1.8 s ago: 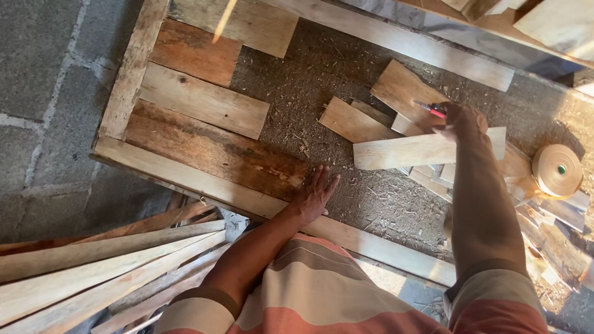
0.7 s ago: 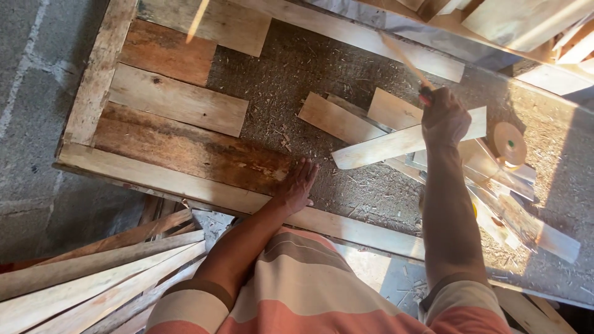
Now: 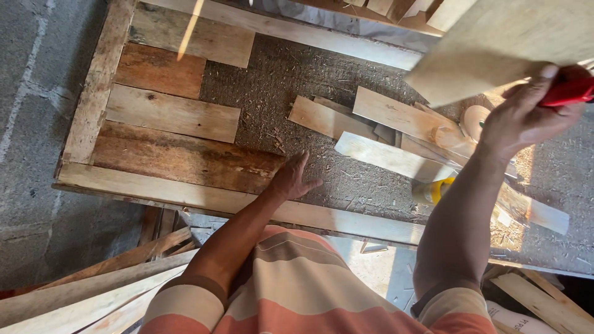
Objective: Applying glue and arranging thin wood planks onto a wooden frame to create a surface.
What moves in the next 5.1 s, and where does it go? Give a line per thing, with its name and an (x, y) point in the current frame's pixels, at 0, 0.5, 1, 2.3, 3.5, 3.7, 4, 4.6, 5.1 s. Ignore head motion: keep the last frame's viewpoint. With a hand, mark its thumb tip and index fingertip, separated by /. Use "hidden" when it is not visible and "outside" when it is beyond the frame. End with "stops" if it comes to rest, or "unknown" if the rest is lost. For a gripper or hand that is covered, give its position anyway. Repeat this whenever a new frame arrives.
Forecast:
red utility knife: (568, 92) (335, 165) (346, 184) (354, 154) (371, 147) (389, 147) (422, 147) (444, 155) (320, 112)
long wide brown plank: (510, 42) (331, 123) (331, 110) (205, 90) (231, 96) (224, 99) (220, 106) (194, 104) (194, 98)
short pale plank: (394, 158) (394, 158) (394, 158) (430, 167) (457, 165) (470, 169) (504, 176) (537, 187) (508, 194)
light tan plank: (328, 121) hidden hidden (337, 121) (336, 119) (355, 113) (387, 121) (403, 120) (410, 125)
wide beige plank: (403, 116) (403, 116) (403, 116) (403, 116) (407, 110) (417, 112) (443, 114) (451, 116) (450, 125)
narrow grey-brown wood strip: (334, 105) (334, 105) (334, 105) (334, 105) (334, 105) (345, 92) (343, 95) (341, 93) (343, 90)
roll of tan tape: (476, 122) (476, 122) (476, 122) (476, 122) (476, 122) (486, 120) (501, 123) (509, 124) (503, 129)
left hand: (321, 183)/(305, 150) (247, 147)/(261, 130) (213, 141)/(212, 127) (106, 164)/(103, 154) (121, 166)/(116, 155) (114, 178)/(108, 166) (118, 185)/(111, 177) (98, 198)/(95, 190) (98, 201)/(90, 192)
right hand: (550, 80)/(555, 77) (335, 140)/(339, 136) (346, 180)/(342, 172) (361, 161)/(363, 145) (389, 147)/(374, 124) (403, 140)/(392, 126) (436, 144)/(421, 131) (441, 151)/(445, 142) (325, 110)/(318, 94)

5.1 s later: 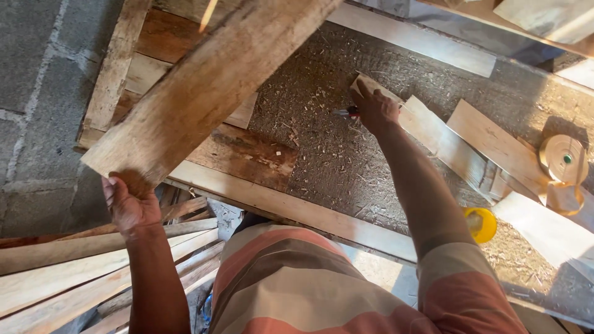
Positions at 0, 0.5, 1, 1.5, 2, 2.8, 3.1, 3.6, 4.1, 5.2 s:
red utility knife: (349, 112) (387, 125) (396, 138) (350, 155) (346, 150) (359, 167) (377, 141) (383, 102) (380, 96) (379, 93)
long wide brown plank: (218, 82) (233, 82) (283, 78) (335, 125) (325, 114) (345, 138) (362, 108) (372, 73) (367, 67) (360, 67)
light tan plank: (445, 144) (458, 154) (451, 165) stops
narrow grey-brown wood strip: (378, 91) (420, 107) hidden hidden hidden hidden hidden hidden hidden hidden
left hand: (111, 178)/(105, 168) (119, 165)/(113, 155) (166, 121)/(168, 114) (231, 122)/(235, 119) (224, 94)/(228, 85) (230, 146)/(232, 131) (232, 137)/(231, 120) (247, 110)/(241, 88) (264, 81)/(260, 54) (266, 76)/(263, 51)
right hand: (355, 111)/(350, 92) (399, 113)/(390, 102) (402, 139)/(396, 133) (336, 144)/(336, 146) (330, 139)/(337, 138) (345, 158)/(352, 157) (362, 130)/(367, 132) (368, 93)/(375, 100) (367, 86)/(371, 95) (361, 86)/(362, 93)

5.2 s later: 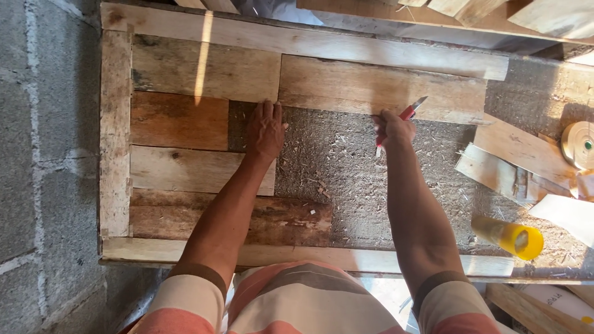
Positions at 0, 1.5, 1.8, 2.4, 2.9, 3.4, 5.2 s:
red utility knife: (407, 113) (405, 113) (405, 113) (404, 113) (399, 176) (405, 249) outside
short pale plank: (566, 216) (566, 216) (566, 216) (566, 216) (566, 216) (566, 216) outside
left hand: (285, 124)/(275, 100) (298, 133)/(278, 99) (297, 136)/(278, 100) (298, 136)/(278, 99) (299, 134)/(279, 95) (299, 123)/(274, 84) (429, 222)/(415, 205)
right hand: (385, 109)/(387, 115) (390, 108)/(386, 116) (391, 108)/(386, 117) (391, 108)/(385, 117) (384, 173)/(378, 177) (385, 246)/(388, 248) outside

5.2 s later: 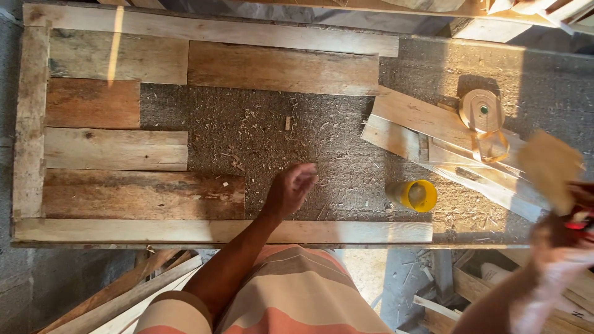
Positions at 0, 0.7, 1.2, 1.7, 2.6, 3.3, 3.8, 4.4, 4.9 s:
red utility knife: (577, 223) (349, 184) (333, 180) (335, 174) (330, 161) (327, 163) (326, 167) (325, 168) (347, 118)
short pale plank: (552, 169) (308, 133) (305, 126) (303, 112) (313, 105) (312, 106) stops
left hand: (315, 176)/(314, 167) (297, 140)/(298, 144) (305, 131)/(312, 131) (298, 121)/(288, 110) (318, 101)/(321, 74) (314, 107)/(318, 75) (314, 111)/(320, 74) (316, 111)/(319, 73) (316, 94)/(323, 69)
right hand: (577, 202)/(574, 197) (336, 179)/(331, 170) (317, 181)/(312, 169) (319, 174)/(320, 169) (317, 157)/(317, 157) (317, 159)/(315, 167) (314, 162)/(312, 173) (315, 165)/(313, 174) (343, 121)/(344, 124)

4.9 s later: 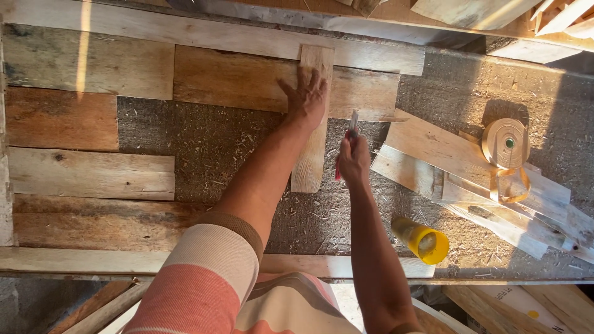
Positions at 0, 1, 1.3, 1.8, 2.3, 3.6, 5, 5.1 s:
red utility knife: (350, 137) (331, 80) (330, 90) (326, 118) (331, 137) (331, 88) (334, 82) (333, 82)
left hand: (317, 105)/(326, 75) (309, 97)/(325, 70) (307, 103)/(327, 69) (308, 106)/(326, 69) (308, 100)/(327, 71) (315, 102)/(324, 72) (308, 112)/(327, 72) (308, 116)/(326, 73)
right hand: (346, 141)/(346, 143) (335, 92)/(332, 78) (335, 99)/(330, 90) (334, 130)/(328, 117) (337, 142)/(332, 135) (337, 100)/(331, 94) (337, 96)/(339, 81) (335, 96)/(339, 80)

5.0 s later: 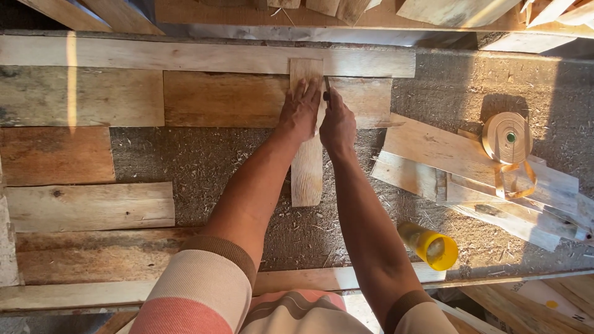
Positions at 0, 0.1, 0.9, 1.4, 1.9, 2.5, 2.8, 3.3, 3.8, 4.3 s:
red utility knife: (327, 92) (326, 91) (323, 89) (323, 123) (329, 155) (324, 91) (323, 92) (323, 120) (334, 173) (333, 174)
left hand: (303, 123)/(319, 82) (303, 127)/(318, 83) (308, 128)/(316, 83) (301, 122)/(317, 81) (299, 119)/(318, 84) (304, 126)/(317, 85) (304, 126)/(317, 85) (300, 121)/(319, 83) (311, 129)/(318, 80) (312, 114)/(301, 80)
right hand: (330, 105)/(331, 90) (329, 106)/(331, 89) (327, 99)/(324, 87) (328, 131)/(323, 121) (334, 159)/(329, 155) (327, 104)/(331, 88) (326, 100)/(326, 89) (330, 135)/(326, 121) (331, 182)/(335, 169) (313, 186)/(331, 176)

